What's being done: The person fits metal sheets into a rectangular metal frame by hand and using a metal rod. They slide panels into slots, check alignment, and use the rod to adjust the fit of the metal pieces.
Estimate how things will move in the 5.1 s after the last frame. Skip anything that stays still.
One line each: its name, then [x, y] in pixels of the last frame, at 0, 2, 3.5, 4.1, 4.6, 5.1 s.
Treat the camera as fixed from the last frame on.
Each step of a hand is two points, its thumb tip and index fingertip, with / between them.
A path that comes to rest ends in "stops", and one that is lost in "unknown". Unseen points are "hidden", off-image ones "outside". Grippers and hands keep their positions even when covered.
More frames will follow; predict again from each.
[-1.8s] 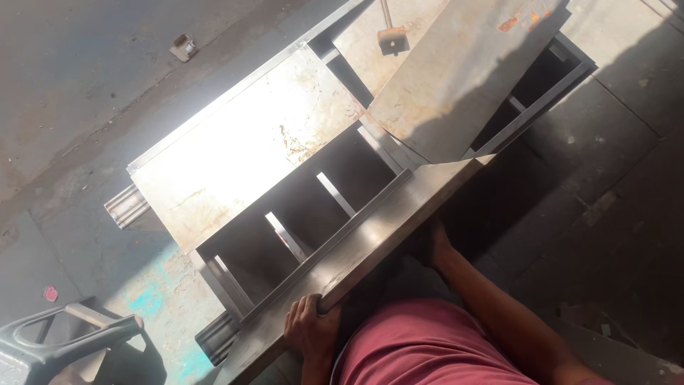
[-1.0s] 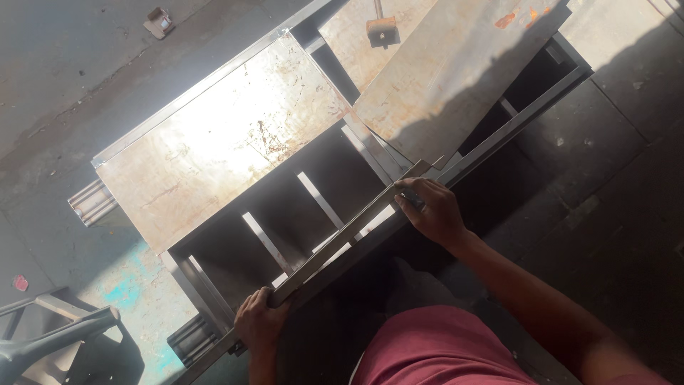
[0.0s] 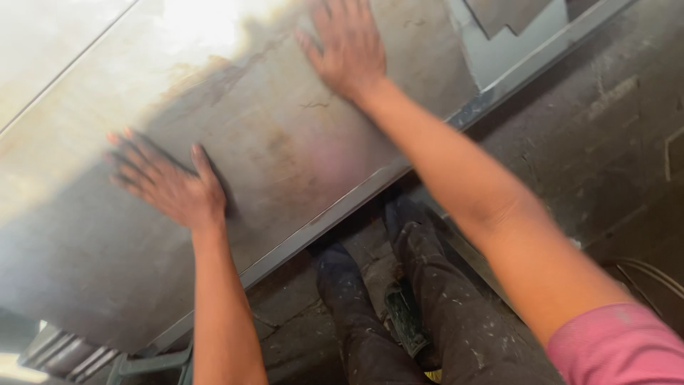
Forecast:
flanged steel door panel: [251, 166] [287, 177] [300, 173] [298, 173] [300, 171] [284, 167]
left hand: [196, 144]/[128, 134] [261, 189]/[209, 180] [264, 189]/[211, 179] [260, 186]/[210, 175] [260, 192]/[210, 178] [266, 192]/[218, 177]
right hand: [306, 47]/outside [339, 118]/[353, 101] [320, 133]/[327, 91] [338, 125]/[347, 86] unknown

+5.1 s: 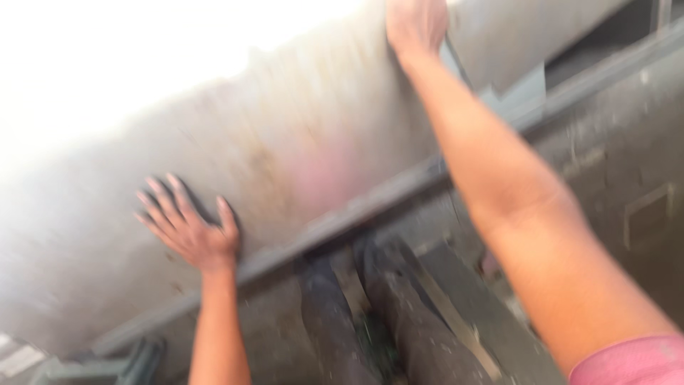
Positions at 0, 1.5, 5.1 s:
flanged steel door panel: [240, 176] [141, 112] hidden
left hand: [219, 199]/[171, 177] outside unknown

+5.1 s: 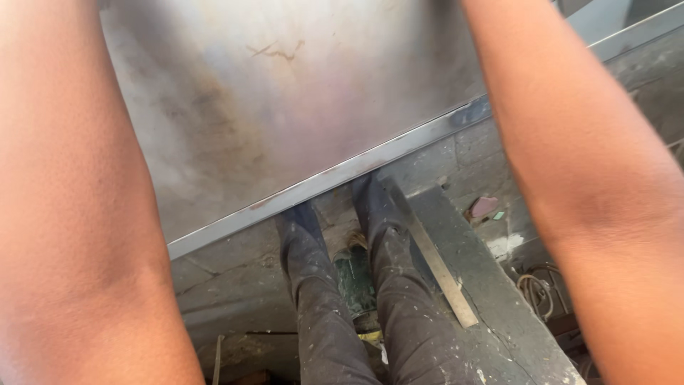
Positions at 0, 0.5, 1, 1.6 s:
flanged steel door panel: hidden hidden [178, 88] [119, 46]

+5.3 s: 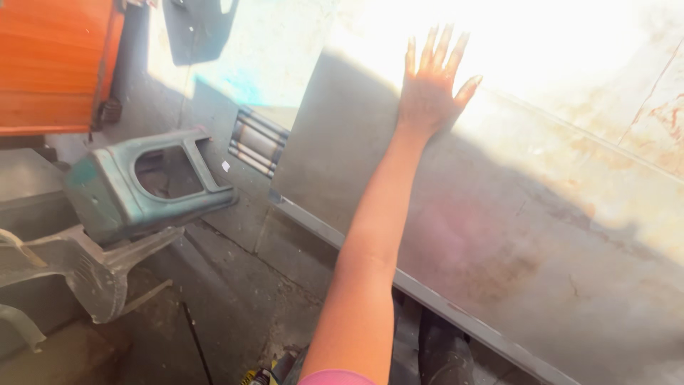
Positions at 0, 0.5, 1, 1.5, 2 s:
flanged steel door panel: [492, 214] [550, 214] [561, 220] [494, 207] [442, 202]
left hand: [477, 78]/[463, 32] [465, 84]/[458, 52] [447, 99]/[444, 60] [454, 76]/[451, 42] unknown

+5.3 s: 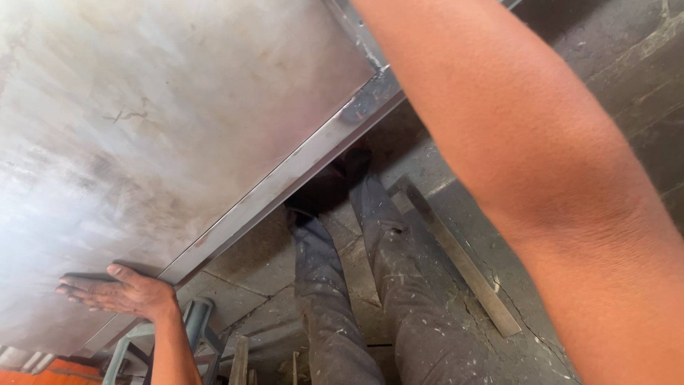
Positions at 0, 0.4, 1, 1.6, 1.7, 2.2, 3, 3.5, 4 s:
flanged steel door panel: [150, 150] [135, 131] outside outside [1, 144] [37, 161] [31, 164] [80, 146] [74, 163]
left hand: [105, 262]/[57, 277] [31, 147]/outside outside outside outside [234, 81]/[132, 56] [300, 71]/[184, 34] [312, 77]/[211, 45] [314, 75]/[206, 38]

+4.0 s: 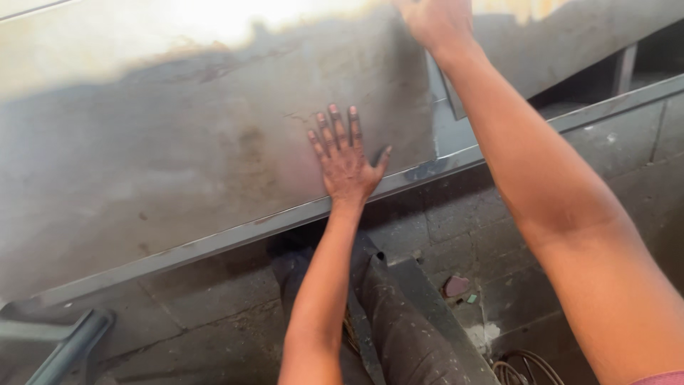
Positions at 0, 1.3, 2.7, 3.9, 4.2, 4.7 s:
flanged steel door panel: [208, 128] [64, 246] [396, 116] outside outside outside
left hand: [393, 145]/[352, 102] outside [359, 344]/[248, 222] outside outside outside
right hand: [394, 22]/outside [136, 255]/[125, 174] [547, 145]/[494, 121] outside outside outside

